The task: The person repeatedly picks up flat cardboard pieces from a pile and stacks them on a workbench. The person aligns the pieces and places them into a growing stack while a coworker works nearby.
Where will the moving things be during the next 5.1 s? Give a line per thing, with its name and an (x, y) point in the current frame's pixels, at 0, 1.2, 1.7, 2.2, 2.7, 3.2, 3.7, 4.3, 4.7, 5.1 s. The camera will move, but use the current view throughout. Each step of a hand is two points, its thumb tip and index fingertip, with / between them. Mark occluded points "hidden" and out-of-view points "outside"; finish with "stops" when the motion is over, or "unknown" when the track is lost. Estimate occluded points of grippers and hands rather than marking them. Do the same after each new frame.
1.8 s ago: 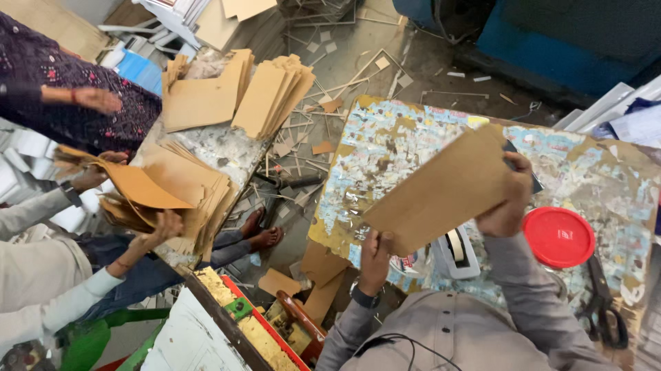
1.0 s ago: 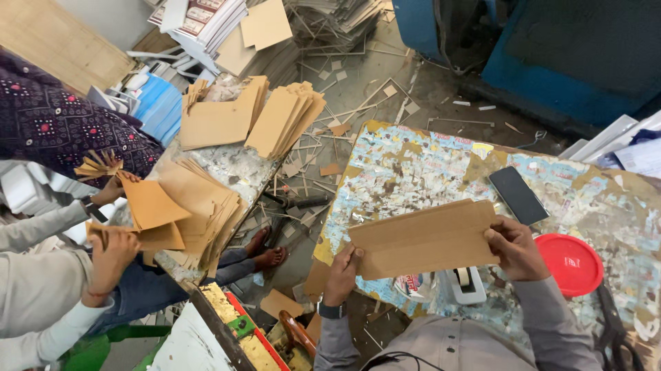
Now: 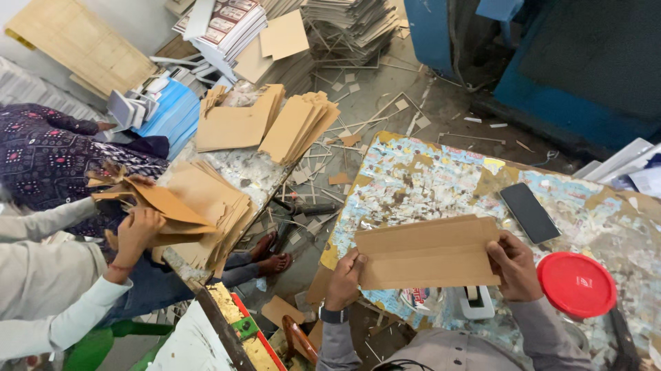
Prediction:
flat brown cardboard blank: (428, 253) (450, 253) (455, 258) (447, 268) (445, 285) (429, 261) (438, 256) (438, 263) (448, 259) (300, 143)
left hand: (363, 257)/(371, 249) (378, 260)/(379, 261) (386, 265)/(388, 268) (373, 281)/(376, 273) (378, 293)/(384, 287) (370, 272)/(369, 271) (383, 270)/(383, 267) (381, 270)/(380, 266) (382, 275)/(381, 262) (289, 190)/(286, 186)
right hand: (489, 243)/(486, 242) (509, 238)/(510, 236) (509, 240)/(503, 230) (510, 256)/(497, 239) (501, 252)/(481, 250) (488, 248)/(483, 244) (492, 242)/(490, 240) (496, 257)/(493, 256) (492, 257)/(492, 243) (532, 266)/(530, 258)

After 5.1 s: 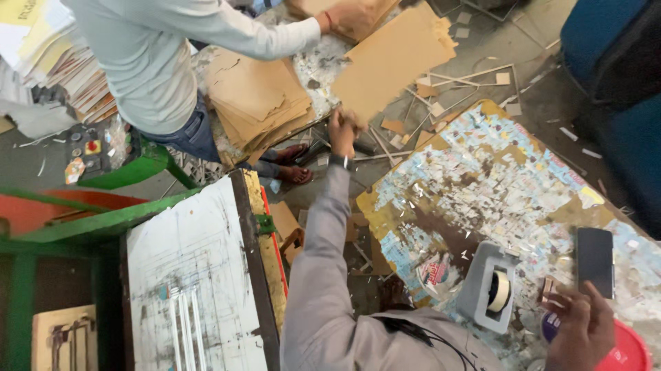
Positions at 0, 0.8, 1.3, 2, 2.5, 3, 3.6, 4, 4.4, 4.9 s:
flat brown cardboard blank: (390, 62) (461, 221) (462, 192) (389, 40) hidden hidden hidden hidden hidden hidden
stack of brown cardboard blanks: (415, 49) (415, 49) (415, 49) (415, 49) (415, 49) (412, 29) (405, 43) (414, 59) (411, 57) (463, 108)
left hand: (353, 111)/(351, 105) (428, 164)/(440, 156) (408, 197)/(413, 185) (371, 62)/(363, 44) (440, 44)/(433, 40) outside (396, 29)/(389, 13) (394, 36)/(386, 22) (407, 51)/(400, 43) (448, 122)/(442, 82)
right hand: (585, 303)/(584, 293) (552, 261)/(531, 249) (478, 217)/(476, 211) (424, 193)/(435, 175) (427, 189)/(434, 169) (428, 186)/(437, 165) (428, 181)/(438, 162) (428, 180)/(439, 163) (427, 183)/(437, 166) (424, 215)/(433, 192)

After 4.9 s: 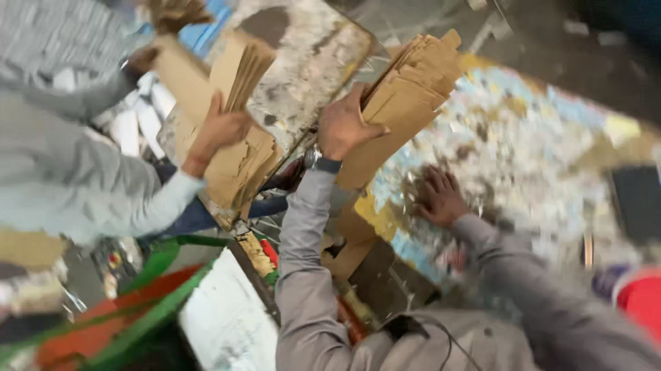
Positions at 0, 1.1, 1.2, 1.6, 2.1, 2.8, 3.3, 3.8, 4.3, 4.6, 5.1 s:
stack of brown cardboard blanks: (398, 108) (478, 268) (475, 277) (458, 282) (464, 278) (457, 282) (449, 276) (467, 282) (466, 278) (452, 259) (457, 270)
left hand: (385, 130)/(364, 89) (441, 310)/(432, 264) (430, 310)/(416, 266) (413, 310)/(373, 257) (419, 322)/(379, 267) (414, 353)/(382, 314) (394, 340)/(393, 334) (426, 289)/(436, 259) (433, 291)/(450, 263) (406, 282)/(399, 240) (418, 284)/(393, 240)
right hand: (416, 210)/(418, 182) (540, 268)/(549, 261) (553, 276)/(574, 264) (555, 296)/(534, 270) (571, 287)/(544, 281) (543, 271)/(524, 266) (506, 251)/(502, 248) (550, 281)/(527, 276) (491, 314)/(524, 284) (489, 302)/(514, 273) (489, 312)/(507, 284)

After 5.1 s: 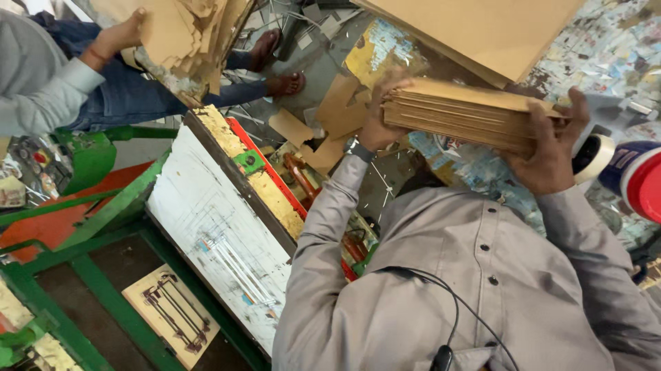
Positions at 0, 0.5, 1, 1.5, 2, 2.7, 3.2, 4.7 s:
stack of brown cardboard blanks: (467, 116) (468, 117) (487, 135) (470, 127) (474, 123) (422, 97) (439, 99) (494, 97)
left hand: (423, 132)/(398, 74) (423, 126)/(395, 70) (465, 171)/(443, 79) (433, 172)/(421, 64) (486, 152)/(492, 138) (360, 76)/(348, 44) (385, 96)/(381, 42) (452, 160)/(468, 160)
right hand: (500, 153)/(529, 112) (464, 140)/(474, 99) (496, 149)/(522, 98) (467, 159)/(527, 93) (460, 155)/(523, 92) (460, 124)/(493, 86) (461, 140)/(500, 97) (508, 104)/(526, 84)

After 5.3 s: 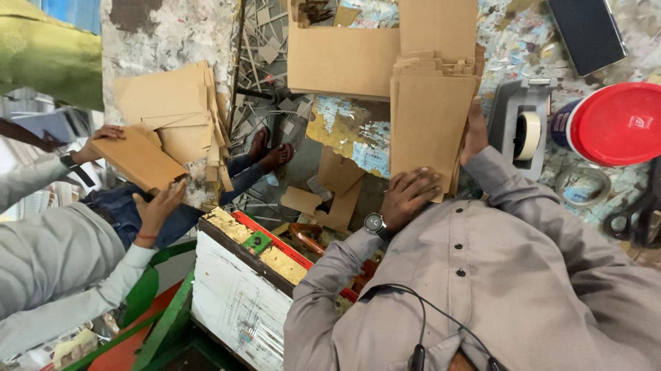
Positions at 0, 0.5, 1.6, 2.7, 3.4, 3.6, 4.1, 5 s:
stack of brown cardboard blanks: (431, 126) (426, 130) (421, 138) (418, 139) (411, 146) (407, 147) (416, 142) (410, 139)
flat brown cardboard blank: hidden hidden (414, 155) hidden (411, 41) (404, 42) (339, 93) hidden
left hand: (428, 199)/(437, 189) (430, 209)/(439, 200) (370, 128)/(370, 123) (363, 100)/(339, 77) (371, 64)/(354, 46) (381, 53)/(371, 40) (307, 78)/(300, 88) (396, 174)/(383, 147)
right hand: (478, 101)/(451, 94) (441, 117)/(451, 102) (454, 118)/(456, 105) (431, 137)/(447, 109) (425, 140)/(437, 116) (421, 143)/(433, 116) (424, 143)/(437, 118) (433, 173)/(450, 112)

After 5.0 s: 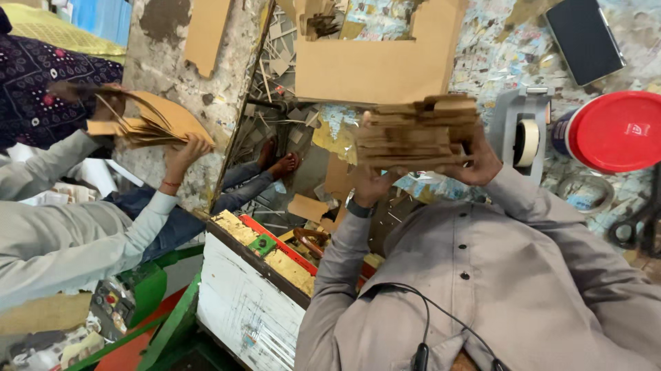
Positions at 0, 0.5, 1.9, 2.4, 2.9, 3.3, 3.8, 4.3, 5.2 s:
stack of brown cardboard blanks: (415, 136) (407, 144) (396, 134) (379, 126) (405, 129) (402, 142) (401, 135) (399, 137) (401, 141)
flat brown cardboard blank: hidden hidden hidden (427, 106) (410, 123) (418, 94) hidden hidden hidden
left hand: (402, 171)/(390, 144) (399, 167)/(372, 130) (382, 158)/(374, 137) (378, 129)/(370, 115) (377, 128)/(378, 122) (380, 130)/(382, 125) (367, 138)/(374, 130) (395, 148)/(380, 135) (358, 169)/(335, 142)
right hand: (438, 169)/(454, 108) (423, 171)/(442, 112) (420, 117)/(428, 107) (453, 168)/(456, 161) (437, 148)/(435, 120) (465, 85)/(463, 81) (395, 151)/(373, 142) (416, 156)/(431, 109) (412, 168)/(406, 115)

